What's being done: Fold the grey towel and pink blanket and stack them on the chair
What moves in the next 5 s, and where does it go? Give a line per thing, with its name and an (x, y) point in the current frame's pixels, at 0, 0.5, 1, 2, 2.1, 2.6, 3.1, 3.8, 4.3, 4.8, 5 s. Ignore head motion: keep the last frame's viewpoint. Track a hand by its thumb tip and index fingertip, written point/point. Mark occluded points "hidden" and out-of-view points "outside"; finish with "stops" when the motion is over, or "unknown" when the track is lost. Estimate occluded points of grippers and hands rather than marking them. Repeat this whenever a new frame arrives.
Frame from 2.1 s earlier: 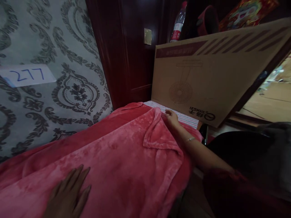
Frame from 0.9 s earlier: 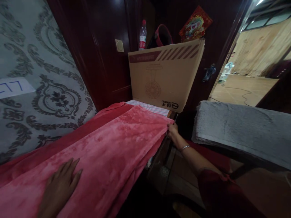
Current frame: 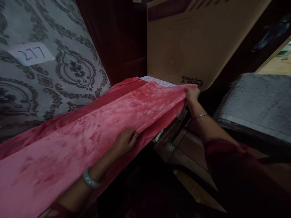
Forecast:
pink fleece blanket: (64, 154) (76, 145) (87, 136) (88, 133) (86, 134) (117, 125) (137, 117) (144, 110) (142, 114) (138, 117) (129, 116)
left hand: (136, 134)/(135, 139) (140, 142)/(140, 146) (140, 141)/(140, 145) (142, 150)/(141, 151) (137, 134)/(136, 138) (137, 88)/(137, 89) (146, 78)/(145, 79) unknown

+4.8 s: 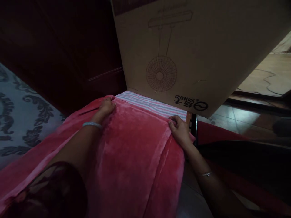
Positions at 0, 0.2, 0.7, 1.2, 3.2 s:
pink fleece blanket: (116, 185) (95, 198) outside outside outside
left hand: (115, 103)/(114, 100) (132, 127)/(133, 116) (154, 156)/(157, 152) (130, 181)/(132, 160) outside
right hand: (169, 121)/(168, 121) (169, 121)/(169, 121) (169, 121)/(168, 120) (170, 121)/(169, 121) (143, 120)/(150, 118)

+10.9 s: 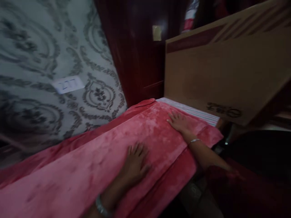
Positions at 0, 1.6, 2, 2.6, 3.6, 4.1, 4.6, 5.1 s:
pink fleece blanket: (89, 167) outside outside outside (81, 209) (102, 188) (116, 174) (121, 170)

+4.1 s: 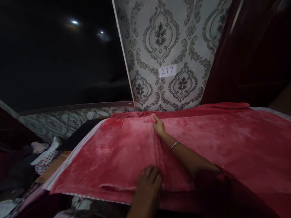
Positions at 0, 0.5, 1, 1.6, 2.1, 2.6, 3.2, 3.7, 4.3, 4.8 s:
pink fleece blanket: (189, 148) (195, 147) (194, 148) (191, 146) (191, 146) (196, 149) (196, 151) (196, 151) (190, 148) (193, 149)
left hand: (155, 184)/(164, 177) (165, 183)/(172, 175) (170, 190)/(176, 178) (137, 120)/(136, 118) (139, 124)/(134, 121) (126, 127)/(126, 125) (134, 139)/(132, 133) (132, 181)/(133, 160) (126, 124)/(129, 118) (137, 126)/(135, 122)
right hand: (152, 123)/(152, 116) (157, 123)/(157, 116) (160, 126)/(158, 118) (146, 121)/(149, 114) (150, 125)/(154, 120) (152, 125)/(155, 121) (138, 136)/(139, 130) (154, 153)/(150, 141) (138, 130)/(135, 122) (150, 124)/(154, 119)

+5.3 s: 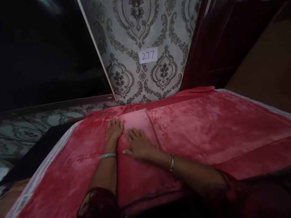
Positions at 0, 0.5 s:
right hand: (124, 146)/(127, 130) (146, 159)/(145, 138)

